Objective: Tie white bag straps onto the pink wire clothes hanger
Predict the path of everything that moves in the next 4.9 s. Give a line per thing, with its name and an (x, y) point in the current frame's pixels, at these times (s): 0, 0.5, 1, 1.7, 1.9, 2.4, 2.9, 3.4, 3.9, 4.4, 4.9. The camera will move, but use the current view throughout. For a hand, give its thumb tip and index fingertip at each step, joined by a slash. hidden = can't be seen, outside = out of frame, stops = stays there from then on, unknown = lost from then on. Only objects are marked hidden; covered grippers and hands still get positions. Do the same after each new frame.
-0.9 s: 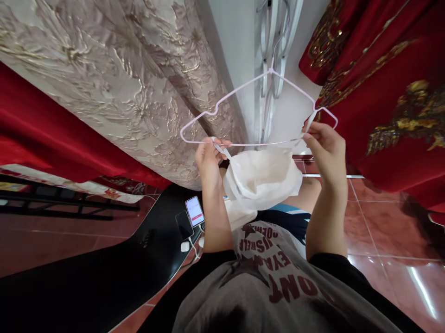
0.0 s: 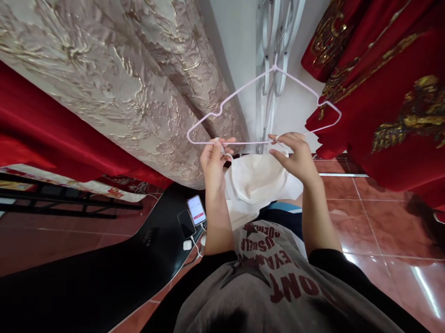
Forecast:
white fabric bag with straps: (259, 183) (248, 181) (257, 182) (273, 179) (279, 177) (259, 181) (258, 184) (245, 178) (262, 178) (266, 175) (262, 183)
left hand: (219, 137)/(222, 144) (193, 135)/(188, 128) (210, 117)/(208, 122) (208, 132)/(215, 143) (208, 133)/(214, 143) (209, 133)/(218, 142) (181, 122)/(195, 126) (207, 135)/(217, 139) (210, 132)/(221, 146) (214, 130)/(225, 145) (218, 133)/(228, 146)
right hand: (272, 149)/(268, 140) (288, 150)/(275, 148) (279, 153)/(272, 150) (353, 124)/(363, 118) (331, 112)/(339, 105) (273, 150)/(268, 147) (267, 153)/(259, 146) (260, 157)/(253, 145) (309, 132)/(311, 120) (350, 105)/(351, 88) (294, 131)/(289, 122)

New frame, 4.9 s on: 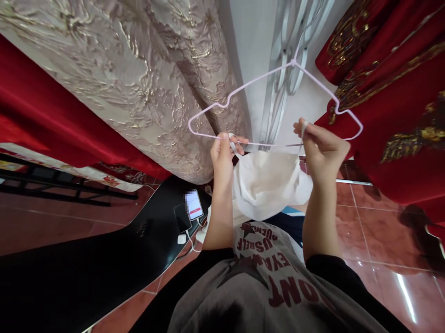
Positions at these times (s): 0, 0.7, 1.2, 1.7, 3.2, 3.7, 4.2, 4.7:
white fabric bag with straps: (267, 184) (249, 181) (257, 180) (274, 179) (251, 178) (268, 182) (265, 180) (273, 186)
left hand: (226, 128)/(235, 143) (208, 109)/(209, 103) (213, 109)/(203, 106) (212, 126)/(217, 133) (203, 126)/(203, 126) (228, 124)/(234, 143) (226, 125)/(233, 142) (236, 128)/(240, 145)
right hand: (305, 133)/(301, 123) (284, 145)/(287, 127) (278, 150)/(281, 135) (347, 139)/(377, 124) (275, 154)/(265, 147) (317, 139)/(324, 128) (339, 113)/(337, 114) (295, 151)/(293, 145)

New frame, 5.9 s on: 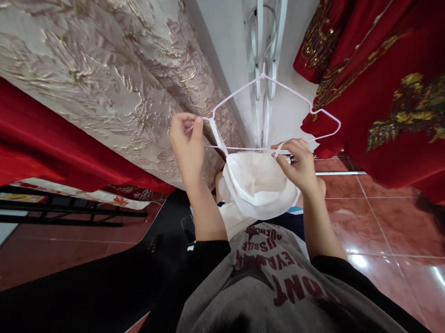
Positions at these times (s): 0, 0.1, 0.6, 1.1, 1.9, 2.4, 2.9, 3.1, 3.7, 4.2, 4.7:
white fabric bag with straps: (256, 185) (256, 185) (270, 178) (256, 182) (244, 181) (259, 182) (273, 177) (274, 183) (246, 182) (259, 183) (267, 180)
left hand: (204, 119)/(199, 123) (203, 129)/(196, 129) (215, 140)/(219, 144) (216, 140)/(220, 146) (185, 139)/(178, 130) (218, 139)/(225, 142) (221, 140)/(225, 138) (228, 141)/(233, 141) (188, 139)/(182, 135) (196, 128)/(201, 135) (208, 137)/(215, 148)
right hand: (274, 153)/(273, 153) (273, 154)/(272, 154) (330, 123)/(337, 112) (276, 148)/(270, 142) (271, 153)/(261, 153) (298, 136)/(300, 127) (360, 123)/(381, 105) (307, 136)/(308, 129) (278, 146)/(277, 144) (275, 150)/(274, 148) (330, 137)/(353, 114)

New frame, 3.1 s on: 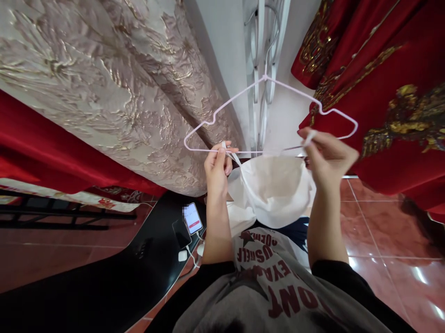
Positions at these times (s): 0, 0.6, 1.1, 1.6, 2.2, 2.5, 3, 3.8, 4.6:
pink wire clothes hanger: (268, 117) (266, 118) (265, 118) (260, 117) (259, 118) (265, 116) (264, 117) (255, 116) (260, 116)
white fabric bag with straps: (271, 190) (242, 188) (255, 188) (263, 186) (253, 189) (254, 187) (248, 187) (256, 187) (252, 192)
left hand: (224, 145)/(229, 144) (181, 141)/(175, 137) (191, 129)/(196, 137) (203, 140)/(210, 151) (204, 139)/(213, 151) (216, 152)/(222, 157) (169, 138)/(166, 130) (220, 142)/(221, 144) (228, 151)/(226, 147)
right hand: (304, 142)/(306, 136) (275, 152)/(274, 149) (272, 155)/(272, 153) (326, 144)/(349, 122) (286, 142)/(281, 142) (263, 157)/(256, 153) (267, 158)/(256, 154) (302, 129)/(300, 124) (276, 145)/(267, 140)

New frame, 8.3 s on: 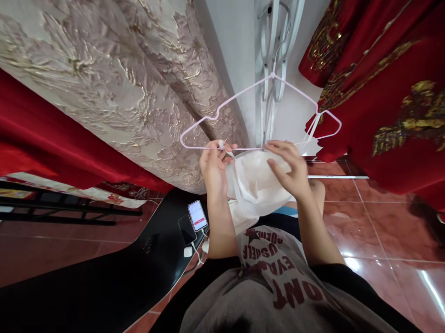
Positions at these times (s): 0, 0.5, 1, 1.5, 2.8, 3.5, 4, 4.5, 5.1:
white fabric bag with straps: (259, 185) (262, 186) (262, 186) (268, 181) (251, 182) (255, 188) (259, 186) (279, 177) (265, 179)
left hand: (216, 139)/(224, 144) (217, 139)/(224, 141) (215, 139)/(224, 143) (215, 137)/(222, 140) (201, 151)/(196, 142) (213, 123)/(215, 126) (220, 144)/(223, 146) (220, 139)/(221, 145) (220, 139)/(221, 145)
right hand: (271, 160)/(268, 145) (305, 137)/(310, 135) (310, 129)/(306, 134) (345, 110)/(362, 92) (276, 147)/(275, 149) (271, 153)/(270, 153) (276, 152)/(274, 148) (324, 132)/(338, 114) (319, 113)/(335, 116)

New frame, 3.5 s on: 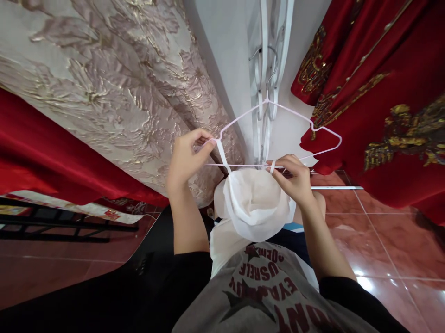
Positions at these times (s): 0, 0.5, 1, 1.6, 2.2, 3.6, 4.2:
pink wire clothes hanger: (268, 135) (267, 134) (266, 134) (267, 135) (265, 134) (259, 133) (259, 133)
white fabric bag with straps: (253, 203) (257, 201) (276, 192) (262, 195) (259, 195) (257, 193) (259, 191)
left hand: (211, 141)/(213, 144) (218, 161)/(221, 162) (218, 156)/(219, 161) (218, 156)/(219, 161) (221, 157)/(222, 161) (214, 154)/(218, 162) (214, 153)/(217, 162)
right hand: (267, 168)/(266, 168) (272, 168)/(270, 164) (316, 148)/(328, 132) (309, 132)/(324, 134) (266, 168)/(260, 165) (300, 158)/(305, 145) (305, 134)/(305, 131)

